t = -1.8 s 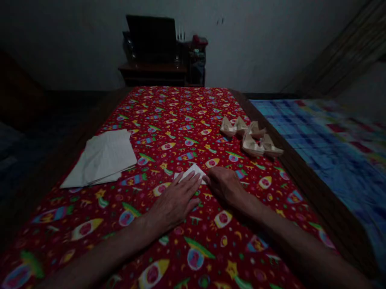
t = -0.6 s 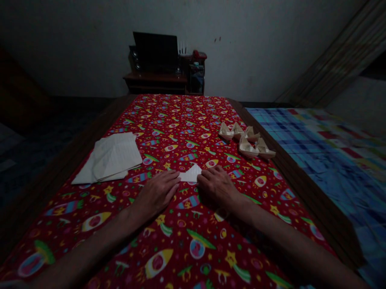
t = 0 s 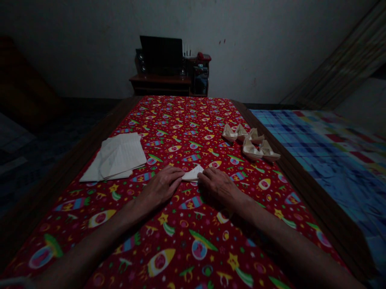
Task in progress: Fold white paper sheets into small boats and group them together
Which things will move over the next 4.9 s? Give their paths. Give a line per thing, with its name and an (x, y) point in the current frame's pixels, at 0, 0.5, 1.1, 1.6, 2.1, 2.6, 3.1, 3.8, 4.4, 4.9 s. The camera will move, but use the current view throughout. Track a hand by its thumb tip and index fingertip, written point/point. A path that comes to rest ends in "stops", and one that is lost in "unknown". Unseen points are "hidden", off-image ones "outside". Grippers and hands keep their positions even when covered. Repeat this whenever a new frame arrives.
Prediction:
left hand: (182, 178)/(188, 174) (189, 175)/(184, 157) (189, 174)/(194, 170) (186, 179)/(192, 176) (188, 182)/(198, 172) (187, 182)/(195, 172) (192, 188)/(191, 190) (186, 183)/(189, 184) (186, 182)/(184, 181) (184, 178)/(183, 180)

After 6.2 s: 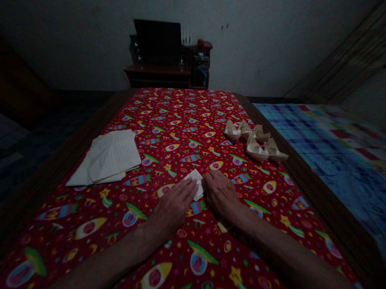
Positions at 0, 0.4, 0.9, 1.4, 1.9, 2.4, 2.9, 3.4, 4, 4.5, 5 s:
left hand: (185, 198)/(198, 188) (198, 209)/(204, 187) (197, 207)/(203, 185) (193, 206)/(202, 185) (200, 198)/(203, 177) (181, 182)/(189, 175) (191, 175)/(184, 185) (194, 172)/(192, 160) (181, 189)/(187, 188) (181, 202)/(185, 201) (183, 204)/(188, 201)
right hand: (208, 186)/(204, 185) (206, 185)/(204, 184) (209, 195)/(198, 182) (217, 198)/(206, 185) (214, 199)/(206, 186) (201, 191)/(197, 188) (193, 188)/(196, 182) (205, 167)/(203, 173) (200, 186)/(197, 186) (200, 187)/(195, 185) (199, 192)/(195, 190)

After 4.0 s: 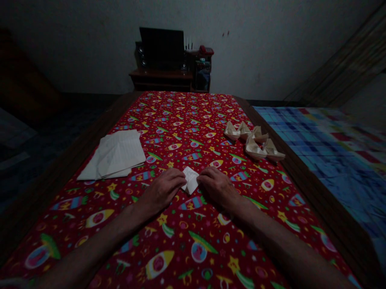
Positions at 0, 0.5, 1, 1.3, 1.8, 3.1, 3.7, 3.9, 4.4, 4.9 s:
folded white paper: (190, 180) (190, 180) (189, 180) (189, 180) (188, 175) (188, 174) (187, 173) (189, 174) (188, 175) (185, 173)
left hand: (184, 184)/(189, 184) (184, 196)/(187, 196) (185, 198)/(190, 196) (187, 193)/(190, 185) (181, 184)/(183, 185) (182, 177)/(184, 175) (190, 195)/(194, 177) (186, 196)/(190, 178) (173, 192)/(179, 180) (183, 179)/(187, 174)
right hand: (201, 182)/(198, 183) (201, 184)/(197, 181) (201, 188)/(196, 186) (197, 192)/(195, 184) (197, 182)/(195, 183) (196, 175)/(200, 178) (196, 177)/(195, 176) (202, 187)/(193, 180) (205, 188)/(198, 179) (193, 180)/(191, 177)

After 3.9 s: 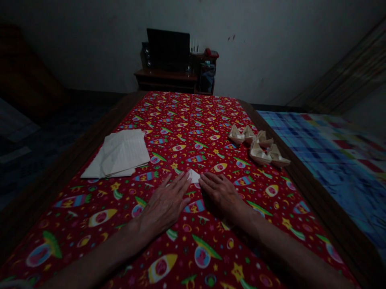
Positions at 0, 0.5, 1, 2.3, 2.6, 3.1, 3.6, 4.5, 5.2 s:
left hand: (189, 198)/(194, 181) (176, 194)/(182, 182) (186, 181)/(190, 176) (182, 182)/(194, 170) (183, 179)/(190, 177) (184, 179)/(192, 175) (187, 183)/(195, 175) (186, 182)/(196, 174) (181, 191)/(193, 180)
right hand: (205, 190)/(196, 182) (208, 191)/(201, 182) (196, 183)/(194, 179) (198, 180)/(199, 180) (200, 179)/(197, 177) (200, 179)/(198, 178) (199, 181)/(195, 177) (191, 178)/(193, 174) (203, 190)/(192, 180)

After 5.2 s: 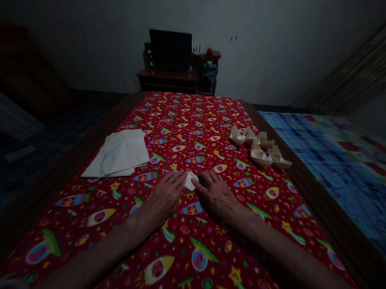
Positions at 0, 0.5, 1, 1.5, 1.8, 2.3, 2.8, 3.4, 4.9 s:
left hand: (180, 191)/(192, 181) (185, 206)/(194, 192) (184, 209)/(194, 195) (191, 178)/(187, 175) (191, 175)/(190, 177) (192, 175)/(193, 177) (189, 178)/(192, 179) (189, 179)/(191, 181) (177, 175)/(178, 176)
right hand: (202, 191)/(191, 180) (200, 186)/(191, 176) (205, 199)/(191, 186) (197, 181)/(191, 176) (198, 177)/(195, 175) (199, 178)/(197, 179) (199, 180)/(196, 181) (198, 181)/(196, 183) (197, 188)/(195, 174)

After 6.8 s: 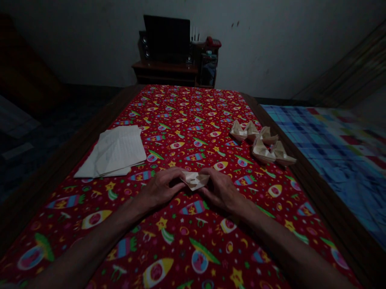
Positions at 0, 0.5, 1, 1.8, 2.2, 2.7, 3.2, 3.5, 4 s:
folded white paper: (195, 181) (200, 188) (193, 180) (193, 176) (192, 175) (187, 173) (194, 176) (195, 176) (191, 175)
left hand: (186, 184)/(187, 183) (189, 190)/(196, 187) (187, 187)/(191, 183) (188, 177)/(186, 173) (185, 173)/(185, 167) (197, 198)/(204, 179) (180, 197)/(186, 181) (190, 196)/(196, 178) (182, 175)/(185, 166)
right hand: (202, 188)/(199, 175) (203, 188)/(197, 183) (203, 186)/(199, 181) (202, 177)/(204, 175) (204, 174)/(205, 174) (205, 176)/(202, 174) (211, 191)/(197, 185) (206, 192)/(193, 181) (205, 179)/(201, 172)

